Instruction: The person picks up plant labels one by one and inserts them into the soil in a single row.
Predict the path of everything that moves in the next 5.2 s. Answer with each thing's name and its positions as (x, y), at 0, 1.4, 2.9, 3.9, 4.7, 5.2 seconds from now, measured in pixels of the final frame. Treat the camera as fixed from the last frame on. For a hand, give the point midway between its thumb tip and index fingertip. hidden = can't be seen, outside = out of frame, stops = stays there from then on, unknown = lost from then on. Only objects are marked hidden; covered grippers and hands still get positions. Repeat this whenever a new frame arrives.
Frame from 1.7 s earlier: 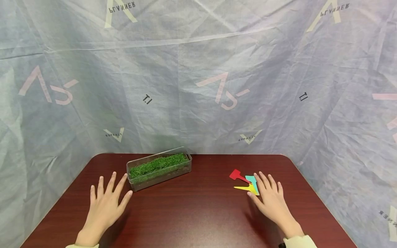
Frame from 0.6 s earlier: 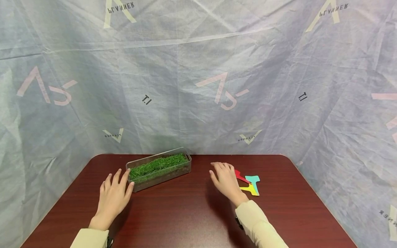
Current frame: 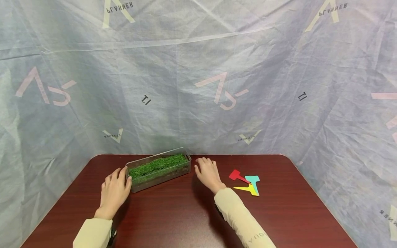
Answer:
clear plastic planter with green grass: (159, 169) (158, 170) (166, 177) (181, 185) (190, 194) (192, 196)
left hand: (128, 173) (127, 172) (135, 177) (146, 183) (156, 190) (157, 194)
right hand: (196, 164) (189, 160) (198, 168) (212, 177) (225, 188) (227, 191)

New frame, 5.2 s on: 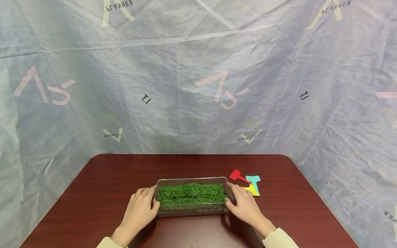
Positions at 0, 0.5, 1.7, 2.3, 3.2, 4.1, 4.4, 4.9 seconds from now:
left hand: (157, 193) (157, 190) (160, 184) stops
right hand: (227, 191) (228, 191) (235, 175) (235, 174) (235, 173) stops

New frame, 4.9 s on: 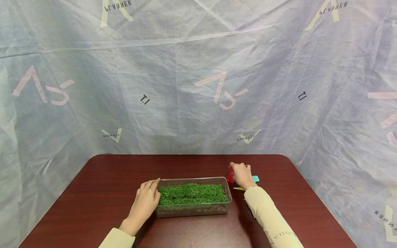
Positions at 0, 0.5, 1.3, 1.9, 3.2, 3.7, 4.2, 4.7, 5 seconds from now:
red plant label: (232, 176) (231, 173) (232, 167) (222, 162) (185, 179) (177, 183) (172, 187) stops
right hand: (232, 172) (231, 170) (235, 164) (224, 159) (188, 176) (180, 181) (175, 185) stops

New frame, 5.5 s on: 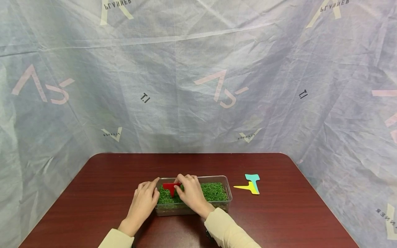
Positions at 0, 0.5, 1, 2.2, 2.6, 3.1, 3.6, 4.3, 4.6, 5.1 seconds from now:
right hand: (175, 186) (174, 185) (174, 185) (171, 185) (171, 185) (173, 183) (188, 177) (222, 169) (236, 171) (247, 172)

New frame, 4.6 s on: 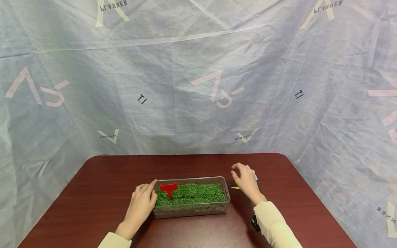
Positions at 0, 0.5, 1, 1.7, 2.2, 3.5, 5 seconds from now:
turquoise plant label: (256, 178) (256, 178) (256, 178) (249, 177) (249, 177) (249, 174) (240, 165)
right hand: (232, 171) (244, 172) (250, 175) (251, 178) (252, 178) (251, 173) (242, 163)

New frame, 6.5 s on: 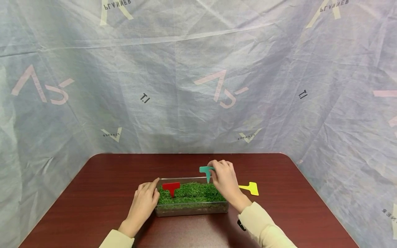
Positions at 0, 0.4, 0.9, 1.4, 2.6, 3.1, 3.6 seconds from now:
turquoise plant label: (207, 172) (199, 178) (194, 184) stops
right hand: (209, 169) (200, 176) (195, 181) (194, 182) stops

